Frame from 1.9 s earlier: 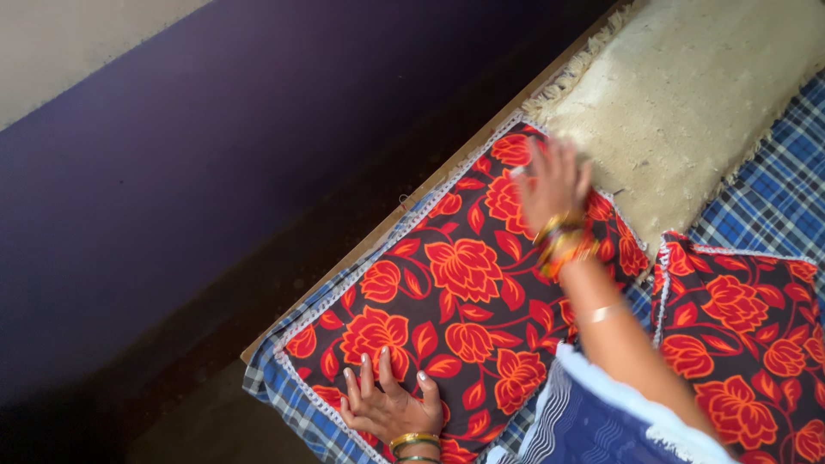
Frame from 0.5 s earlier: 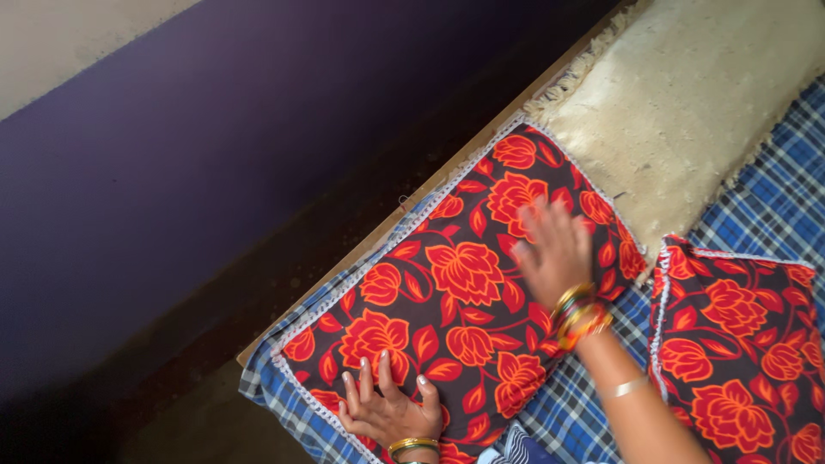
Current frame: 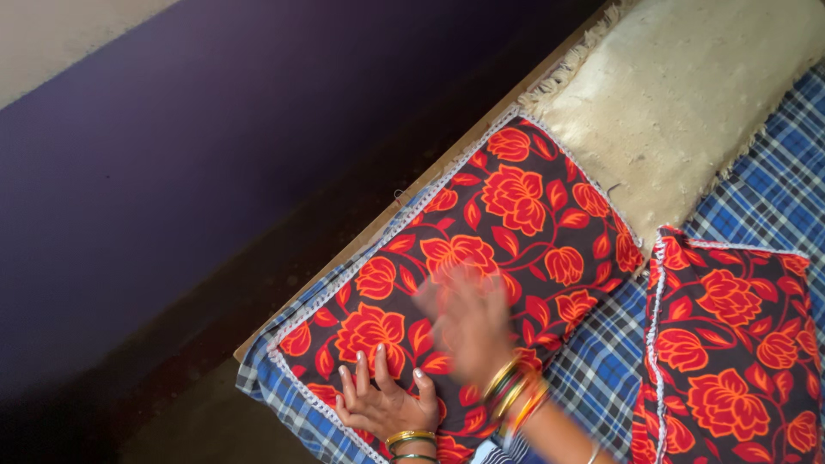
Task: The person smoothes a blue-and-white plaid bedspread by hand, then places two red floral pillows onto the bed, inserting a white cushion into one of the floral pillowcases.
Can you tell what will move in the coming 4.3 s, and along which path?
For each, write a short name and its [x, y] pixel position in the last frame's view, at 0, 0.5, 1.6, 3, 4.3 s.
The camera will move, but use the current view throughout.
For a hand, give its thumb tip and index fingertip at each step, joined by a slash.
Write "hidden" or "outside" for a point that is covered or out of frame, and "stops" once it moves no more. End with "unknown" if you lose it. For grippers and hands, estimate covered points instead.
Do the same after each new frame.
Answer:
left hand: [416, 367]/[378, 348] [412, 368]/[376, 348] [410, 366]/[373, 347] [558, 242]/[563, 196] [446, 171]/[441, 144]
right hand: [443, 326]/[440, 285] [568, 239]/[579, 204] [489, 250]/[511, 208] [583, 254]/[600, 228] [590, 256]/[604, 228]

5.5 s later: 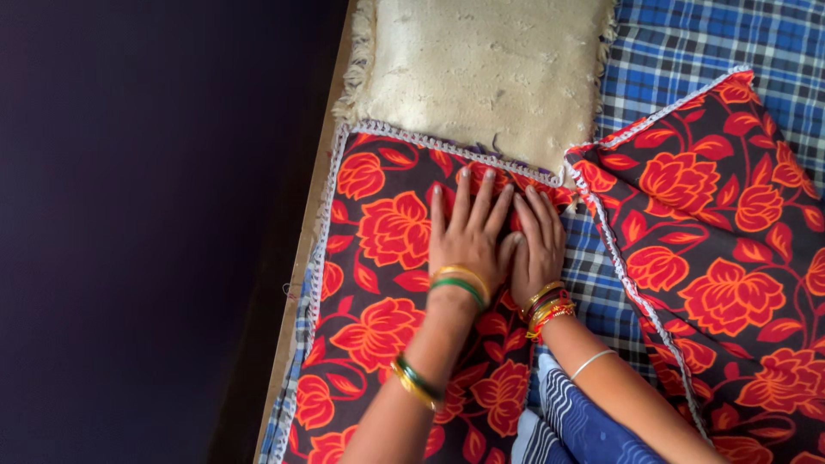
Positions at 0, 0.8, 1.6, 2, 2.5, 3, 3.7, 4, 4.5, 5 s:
left hand: [515, 232]/[501, 176] [439, 226]/[414, 188] [404, 234]/[373, 188] [351, 323]/[318, 291] [411, 426]/[370, 406] [412, 426]/[375, 403] [411, 422]/[376, 399] [413, 424]/[378, 401] [416, 422]/[381, 398] [422, 421]/[386, 399]
right hand: [522, 232]/[519, 194] [518, 235]/[515, 198] [521, 241]/[519, 204] [521, 242]/[522, 206] [447, 407]/[422, 378] [526, 252]/[533, 205] [512, 251]/[499, 212] [475, 288]/[468, 247] [462, 267]/[449, 223] [405, 395]/[376, 365]

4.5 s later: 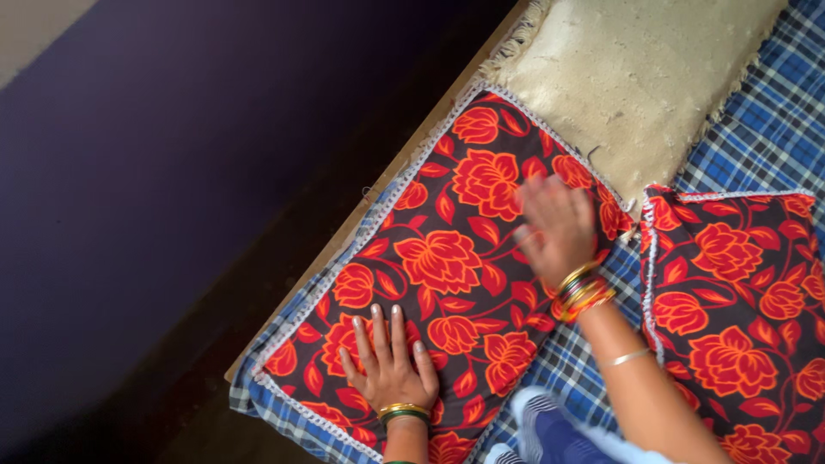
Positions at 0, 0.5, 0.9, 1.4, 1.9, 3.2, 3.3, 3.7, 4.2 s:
right hand: [515, 229]/[521, 188] [422, 310]/[411, 272] [506, 175]/[524, 132] [415, 294]/[402, 261] [503, 160]/[514, 122] [457, 310]/[450, 269] [499, 273]/[500, 233] [569, 222]/[579, 195] [477, 317]/[473, 276]

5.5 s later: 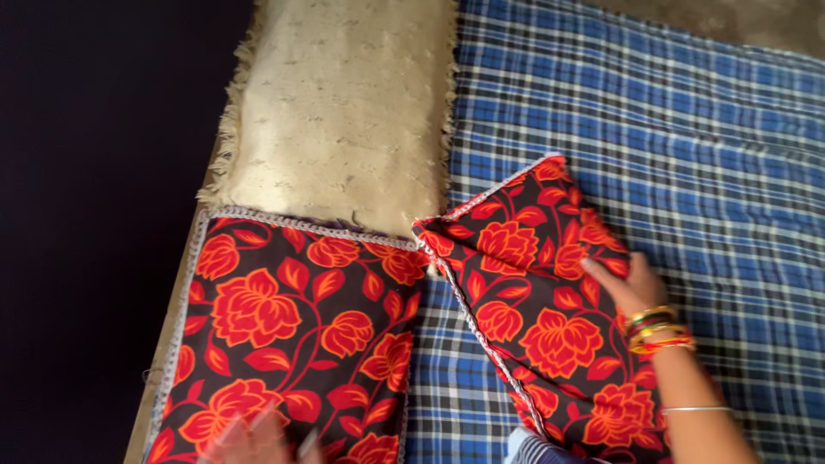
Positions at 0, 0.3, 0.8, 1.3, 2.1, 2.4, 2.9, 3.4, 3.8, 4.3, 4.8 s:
cream fringed cushion: [346, 97] [346, 97] [346, 97] [373, 71] [505, 322] [524, 354] [529, 372] [524, 384] [531, 406] [538, 396] [547, 393]
red floral pillow: [561, 322] [580, 274] [603, 215] [603, 215] [603, 215] [603, 215] [634, 226] [599, 167] [670, 183] stops
left hand: [325, 424]/[278, 400] [363, 271]/[320, 238] [372, 262]/[333, 233] [366, 254]/[329, 226] [369, 286]/[339, 285] [398, 403]/[363, 385] [426, 333]/[404, 328] [418, 347]/[400, 341] [416, 356]/[398, 348] [410, 424]/[391, 422] [515, 344]/[485, 307]
right hand: [587, 262]/[615, 261] [603, 237]/[622, 227] [474, 152]/[472, 153] [427, 29]/[419, 14] [650, 380]/[640, 337] [674, 296]/[675, 271] [663, 243]/[680, 221] [655, 206]/[684, 172] [466, 397]/[488, 346] [582, 440]/[621, 399] [542, 369]/[550, 329]

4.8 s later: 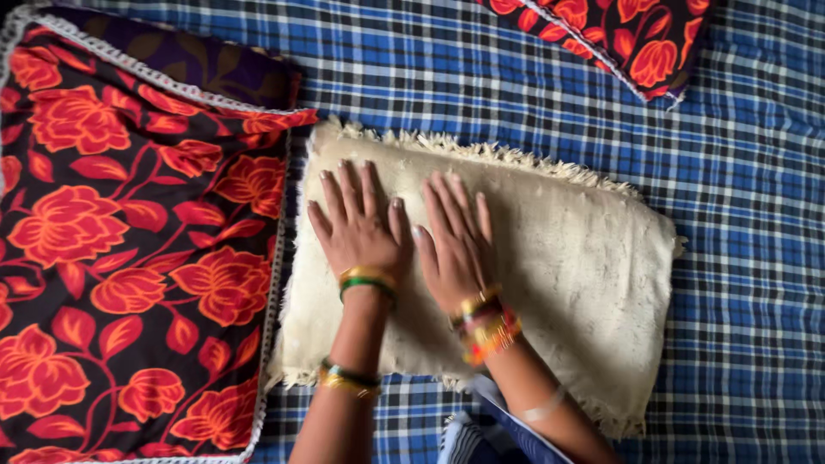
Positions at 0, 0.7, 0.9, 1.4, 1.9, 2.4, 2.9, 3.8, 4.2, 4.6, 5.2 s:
left hand: [397, 200]/[360, 156] [486, 233]/[477, 185] [475, 239]/[482, 187] [472, 241]/[480, 192] [445, 243]/[411, 201] [495, 303]/[462, 268] [374, 320]/[335, 292] [328, 236]/[302, 216] [455, 217]/[442, 178] [399, 209]/[375, 166] [465, 249]/[452, 204]
right hand: [427, 226]/[439, 182] [566, 216]/[574, 190] [513, 211]/[524, 172] [623, 219]/[643, 201] [576, 283]/[614, 244] [588, 289]/[613, 242] [600, 283]/[617, 247] [582, 251]/[596, 223] [533, 229]/[539, 193] [563, 242]/[577, 213] [482, 261]/[481, 222]

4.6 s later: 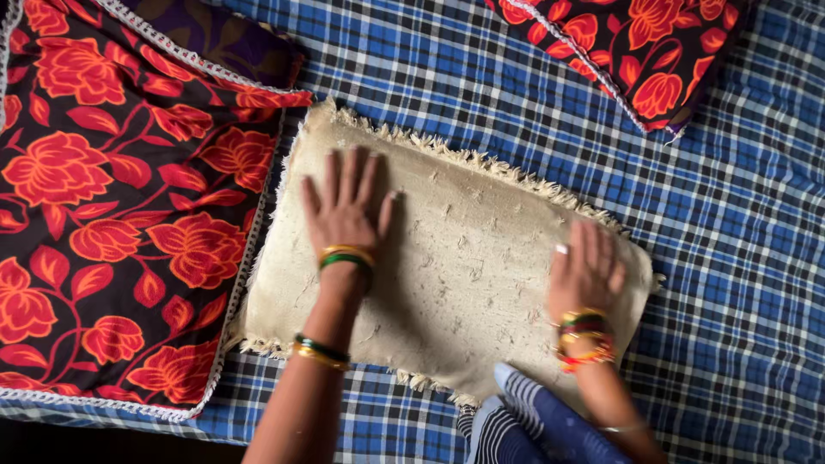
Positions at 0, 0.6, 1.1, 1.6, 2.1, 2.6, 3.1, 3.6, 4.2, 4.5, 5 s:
cream fringed cushion: [445, 264] [445, 264] [445, 264] [445, 264] [468, 265] [475, 241] [528, 287] [551, 371] [577, 332] [612, 412] outside
left hand: [392, 194]/[372, 147] [455, 243]/[446, 196] [299, 247]/[282, 225] [431, 292]/[412, 242] [301, 245]/[288, 240] [323, 254]/[312, 271] [561, 326]/[475, 210] unknown
right hand: [560, 247]/[580, 219] [470, 258]/[475, 217] [631, 287]/[668, 265] [515, 310]/[538, 271] [659, 321]/[632, 324] [696, 248]/[684, 248] outside unknown

